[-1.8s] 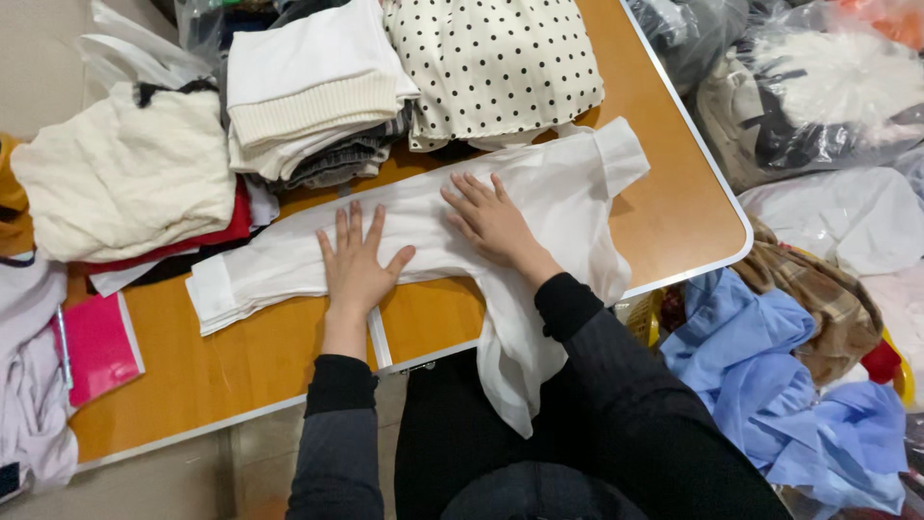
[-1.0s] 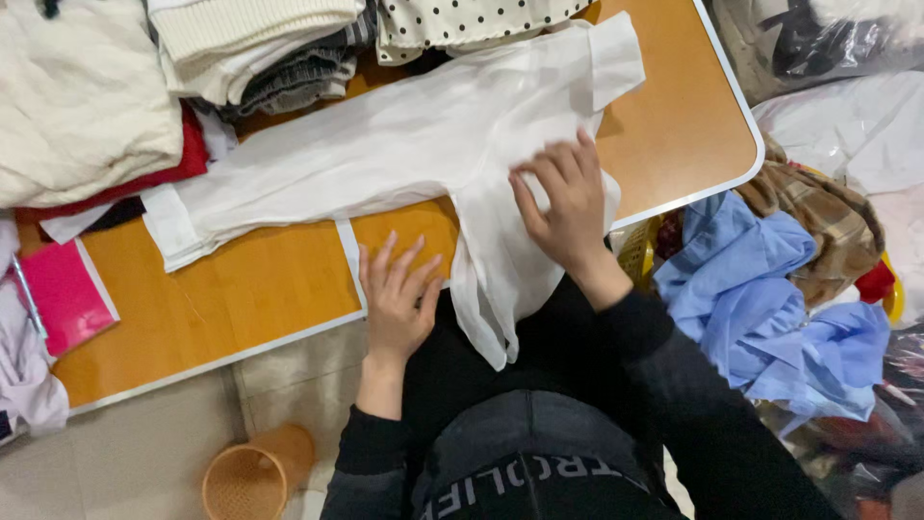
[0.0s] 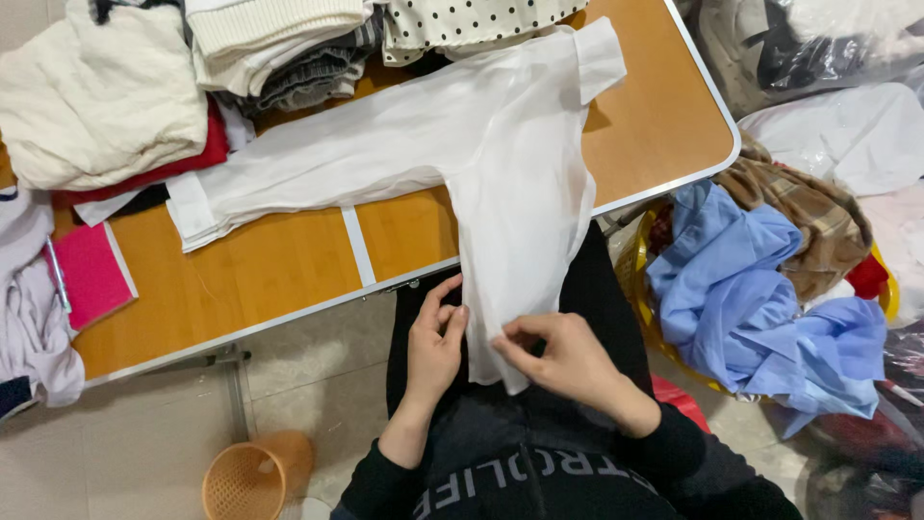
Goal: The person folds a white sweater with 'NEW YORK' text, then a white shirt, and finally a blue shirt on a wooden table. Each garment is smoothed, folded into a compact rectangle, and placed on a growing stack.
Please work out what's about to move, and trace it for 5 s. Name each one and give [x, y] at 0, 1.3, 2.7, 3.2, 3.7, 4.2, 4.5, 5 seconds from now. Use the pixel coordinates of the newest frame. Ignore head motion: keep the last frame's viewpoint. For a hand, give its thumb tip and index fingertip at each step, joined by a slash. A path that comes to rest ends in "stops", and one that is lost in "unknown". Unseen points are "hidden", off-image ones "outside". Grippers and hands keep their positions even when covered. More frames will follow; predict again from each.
white long-sleeved shirt: [513, 188] [510, 198] [524, 184] [525, 163] [538, 170] [549, 167] [547, 175] [542, 179]
left hand: [462, 310]/[464, 292] [435, 334]/[422, 309] [249, 207]/[204, 226] [366, 122]/[369, 115] [593, 178]/[599, 121] [573, 181]/[531, 125] [592, 146]/[594, 123] [599, 163]/[605, 123]
right hand: [499, 348]/[504, 339] [547, 319]/[553, 305] [452, 218]/[450, 179] [465, 198]/[473, 126] [673, 131]/[692, 110] [716, 126]/[744, 99] [726, 137]/[740, 96] [730, 184]/[801, 140]

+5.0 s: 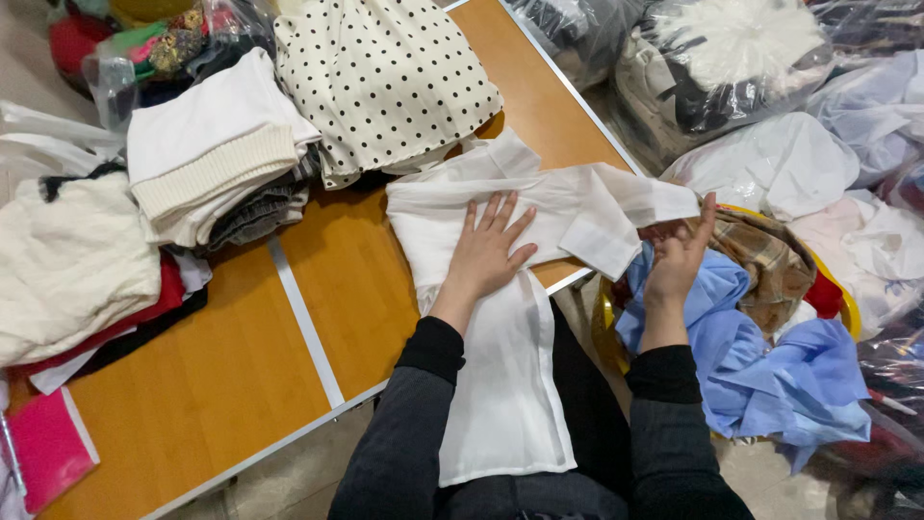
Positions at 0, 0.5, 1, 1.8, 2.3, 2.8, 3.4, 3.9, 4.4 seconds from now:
white long-sleeved shirt: [488, 267] [492, 270] [491, 264] [482, 269] [474, 272] [479, 268] [487, 264] [472, 295] [466, 307]
left hand: [536, 247]/[534, 209] [533, 249]/[507, 192] [533, 245]/[525, 204] [429, 211]/[423, 204] [426, 227]/[370, 202] [421, 207]/[419, 180] [434, 259]/[427, 254] [418, 310]/[409, 306] [355, 310]/[366, 284]
right hand: [663, 244]/[714, 195] [619, 258]/[618, 225] [661, 181]/[695, 179] [432, 268]/[430, 228] [465, 258]/[463, 233] [464, 293]/[471, 261] [488, 337]/[490, 312] [523, 352]/[511, 318] [503, 423]/[509, 399]

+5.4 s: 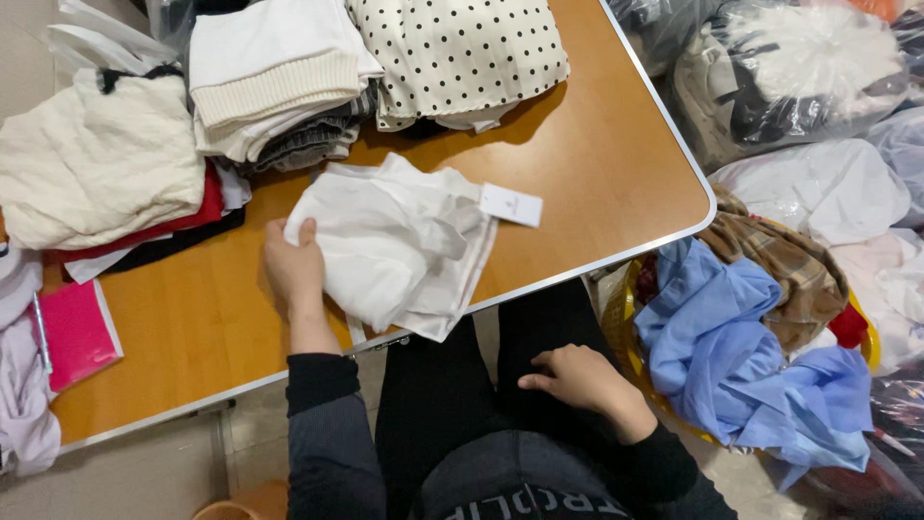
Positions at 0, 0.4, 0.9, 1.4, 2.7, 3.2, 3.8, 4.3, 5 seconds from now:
white long-sleeved shirt: [397, 246] [389, 249] [401, 248] [395, 257] [141, 331] [152, 318] stops
light blue shirt: [744, 354] [744, 354] [744, 354] [744, 354] [744, 354] [744, 354] [744, 354] [764, 361] [857, 332]
left hand: [310, 222]/[292, 224] [394, 277]/[380, 240] [423, 265]/[410, 239] [316, 282]/[305, 292] [219, 306]/[143, 306] [413, 296]/[379, 264] [442, 287]/[422, 263] [610, 364]/[625, 328] [606, 365]/[611, 322]
right hand: [522, 383]/[536, 367] [521, 354]/[527, 335] [455, 300]/[465, 255] [439, 301]/[448, 256] [432, 296]/[441, 257] [434, 288]/[437, 253] [494, 298]/[498, 266] [653, 345]/[737, 327] [823, 323]/[873, 331]

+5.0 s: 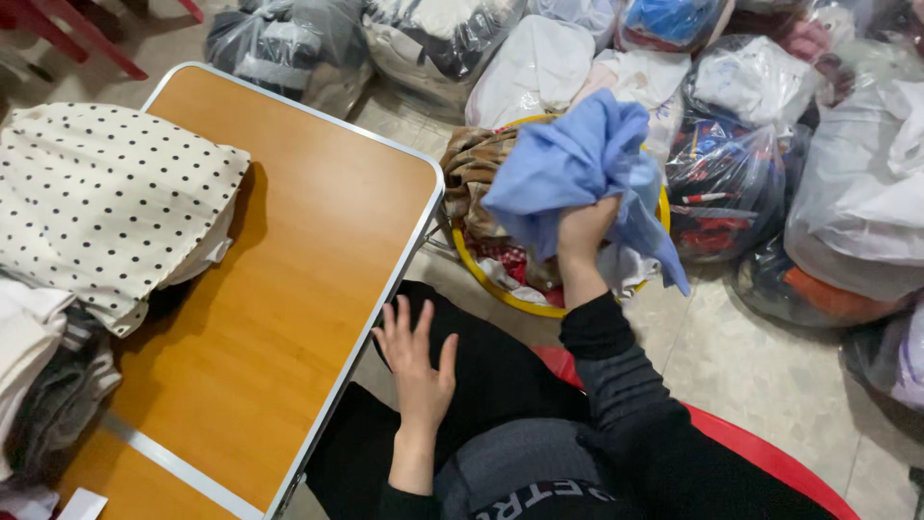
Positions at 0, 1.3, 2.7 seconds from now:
light blue shirt: [577, 173] [266, 400] [270, 387]
left hand: [451, 337]/[425, 303] [213, 443]/[166, 455] [94, 463]/[78, 470]
right hand: [573, 176]/[606, 155] [439, 428]/[421, 427] [528, 126]/[534, 115]

